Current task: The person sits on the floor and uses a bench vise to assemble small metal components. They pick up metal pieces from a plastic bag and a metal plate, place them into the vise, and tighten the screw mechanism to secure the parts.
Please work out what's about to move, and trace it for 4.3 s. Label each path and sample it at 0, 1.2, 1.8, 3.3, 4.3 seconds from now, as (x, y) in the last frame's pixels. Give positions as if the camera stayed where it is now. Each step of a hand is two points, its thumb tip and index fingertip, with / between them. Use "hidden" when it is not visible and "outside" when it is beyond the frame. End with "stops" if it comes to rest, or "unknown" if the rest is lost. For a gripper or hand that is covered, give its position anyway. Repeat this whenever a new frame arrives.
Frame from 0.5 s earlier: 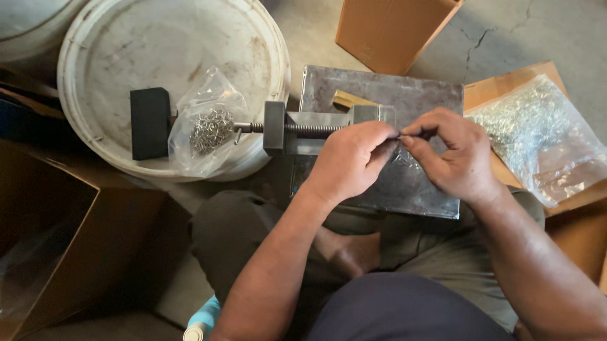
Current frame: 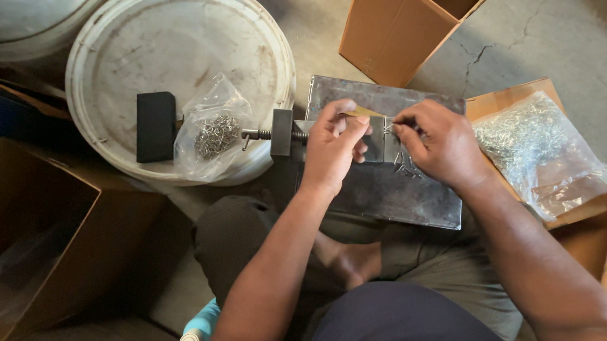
small bent metal wire pin: hidden (393, 161) (395, 144) (393, 133) (393, 133)
left hand: (365, 120)/(357, 106) (368, 122)/(359, 107) (394, 147)/(399, 158) (374, 125)/(368, 112) (378, 129)/(371, 115)
right hand: (398, 129)/(400, 123) (395, 165)/(398, 155) (402, 157)/(400, 145) (401, 134)/(403, 129) (401, 132)/(406, 127)

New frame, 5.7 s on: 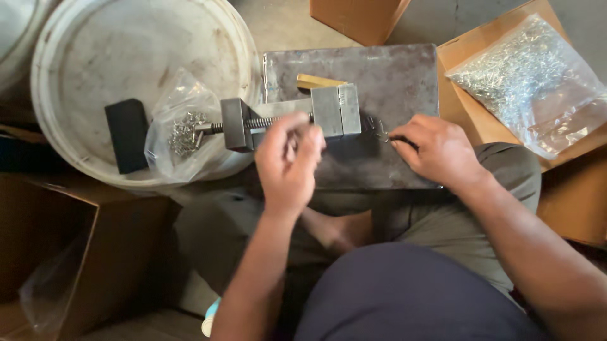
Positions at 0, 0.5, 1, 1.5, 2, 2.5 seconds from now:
small bent metal wire pin: (387, 138) (391, 145) (387, 149) (377, 150) (372, 157) (350, 97)
left hand: (317, 136)/(308, 120) (399, 167)/(393, 148) (387, 163)/(384, 163) (376, 163)/(378, 172) (374, 165)/(369, 179) (370, 158)/(373, 170)
right hand: (395, 145)/(395, 137) (398, 145)/(395, 141) (391, 153)/(388, 150) (383, 151)/(383, 149) (383, 160)/(381, 154) (366, 97)/(366, 89)

